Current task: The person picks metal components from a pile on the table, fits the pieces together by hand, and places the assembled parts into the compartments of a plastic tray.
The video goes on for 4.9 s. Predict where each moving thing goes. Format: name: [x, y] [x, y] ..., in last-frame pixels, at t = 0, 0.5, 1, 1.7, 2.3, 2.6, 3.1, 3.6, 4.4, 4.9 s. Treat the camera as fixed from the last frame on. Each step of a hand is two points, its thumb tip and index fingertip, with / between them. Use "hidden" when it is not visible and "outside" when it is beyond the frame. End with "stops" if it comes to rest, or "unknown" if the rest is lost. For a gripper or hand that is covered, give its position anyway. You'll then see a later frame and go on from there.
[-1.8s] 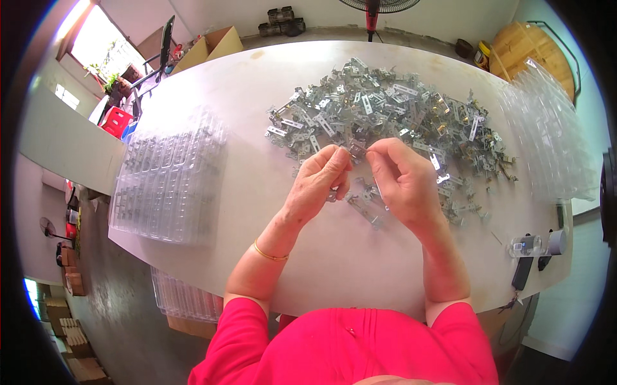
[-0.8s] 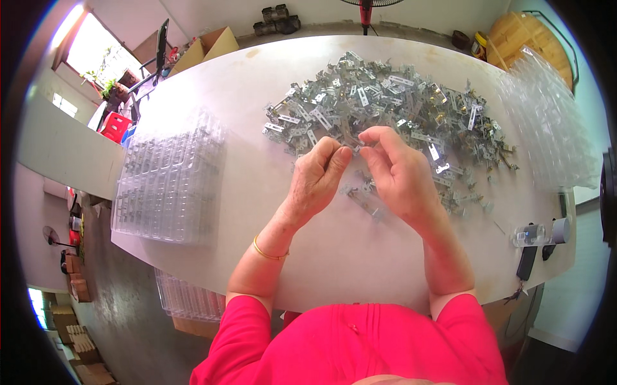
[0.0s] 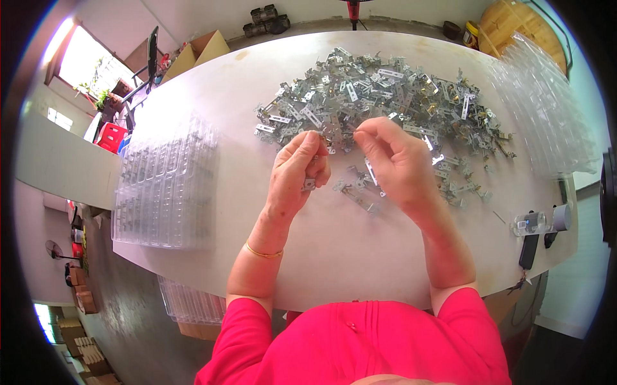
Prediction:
slotted metal bracket: [316, 164] [323, 162] [343, 158] [330, 173] [336, 134] [326, 132] [324, 158] [330, 147] [321, 158] [324, 157]
thin metal pin tool: [351, 134] [345, 136] hidden hidden hidden hidden [338, 137] [343, 131] [350, 122] [341, 134]
left hand: [308, 133]/[322, 151] [315, 135]/[327, 155] [338, 151]/[337, 166] [337, 145]/[337, 169] [313, 135]/[338, 123] [311, 136]/[324, 115] [318, 137]/[328, 137] [329, 144]/[329, 140] [314, 136]/[325, 138] [315, 136]/[326, 138]
right hand: [360, 139]/[365, 137] [356, 144]/[361, 143] [364, 146]/[353, 143] [362, 140]/[360, 140] [374, 116]/[367, 120] [365, 120]/[358, 127] [348, 144]/[351, 143] [348, 145]/[353, 138] [359, 133]/[362, 135] [352, 142]/[355, 145]

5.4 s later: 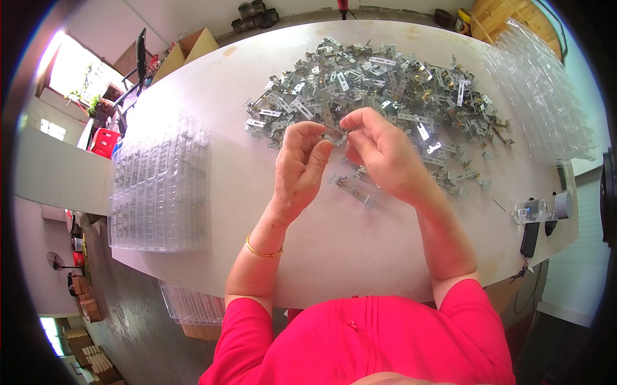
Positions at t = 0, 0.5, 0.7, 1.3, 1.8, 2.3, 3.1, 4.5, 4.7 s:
slotted metal bracket: [332, 136] [333, 159] [335, 143] [344, 145] [328, 125] [335, 130] [366, 137] [144, 158] [119, 199]
thin metal pin tool: hidden hidden hidden hidden [336, 129] hidden hidden [282, 266] [283, 265]
left hand: [327, 142]/[323, 130] [346, 158]/[332, 141] [334, 146]/[317, 133] [336, 157]/[347, 137] [328, 145]/[327, 115] [337, 153]/[329, 118] [354, 165]/[362, 134] [145, 178]/[143, 172] [124, 212]/[125, 211]
right hand: [353, 132]/[347, 135] [348, 121]/[346, 125] [346, 128]/[344, 135] [353, 120]/[352, 124] [353, 135]/[352, 134] [350, 144]/[353, 146] [370, 116]/[367, 115] [289, 263]/[287, 261] [291, 262]/[288, 261]

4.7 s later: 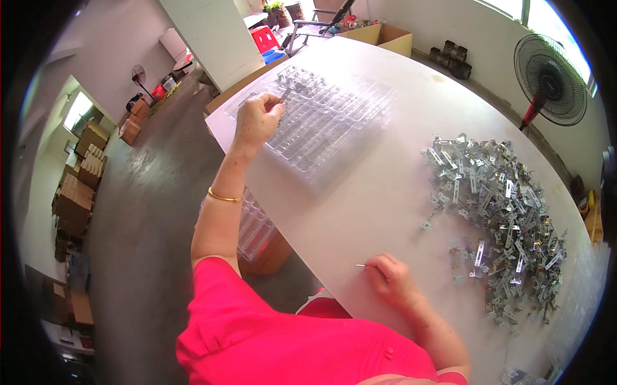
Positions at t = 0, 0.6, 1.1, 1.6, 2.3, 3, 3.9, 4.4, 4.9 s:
slotted metal bracket: [286, 91] [288, 110] [287, 112] [282, 115] hidden hidden hidden hidden hidden
slotted metal bracket with brass fitting: [431, 216] [431, 216] [431, 216] [431, 216] [433, 217] [450, 212] [416, 221] [444, 213] [485, 219]
thin metal pin tool: [362, 266] [363, 267] [361, 267] [361, 270] [351, 267] [348, 267] [355, 271] [428, 251] [506, 219]
left hand: [281, 104]/[280, 103] [280, 112]/[278, 112] [276, 116]/[277, 114] [276, 120]/[277, 119] [419, 222]/[426, 211] [433, 201]/[441, 198] [404, 206]/[403, 195] [435, 213]/[435, 206] [490, 204]/[491, 209]
right hand: [369, 269]/[369, 266] [369, 269]/[369, 267] [369, 269]/[369, 267] [369, 273]/[369, 271] [362, 273]/[360, 268] [358, 272]/[358, 269] [363, 276]/[362, 272] [426, 242]/[422, 243] [508, 231]/[508, 232]

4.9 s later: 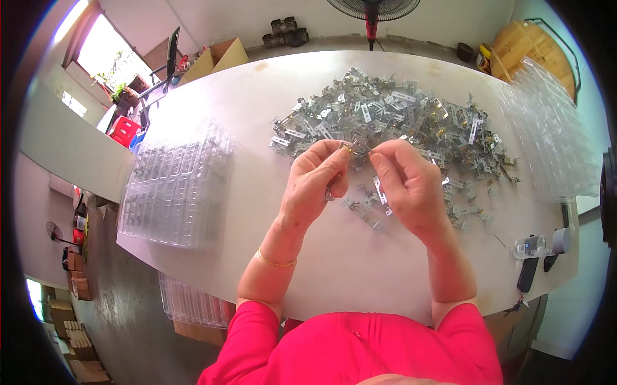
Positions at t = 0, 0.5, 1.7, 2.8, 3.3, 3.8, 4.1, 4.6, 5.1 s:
slotted metal bracket with brass fitting: [343, 167] [341, 161] [342, 166] [354, 161] [365, 182] [348, 178] [347, 164] [328, 149] [341, 169]
thin metal pin tool: [367, 149] [363, 157] [378, 138] hidden hidden hidden hidden hidden hidden
left hand: [342, 148]/[351, 150] [344, 156]/[346, 152] [347, 159]/[349, 156] [349, 163]/[349, 155] [365, 184]/[359, 176] [348, 161]/[348, 166] [327, 144]/[355, 152] [325, 146]/[345, 143] [342, 154]/[351, 161]
right hand: [377, 158]/[379, 158] [372, 162]/[374, 162] [384, 150]/[384, 149] [377, 161]/[370, 159] [373, 163]/[369, 172] [370, 169]/[371, 167] [384, 148]/[381, 147] [383, 139]/[380, 144] [353, 172]/[354, 172]

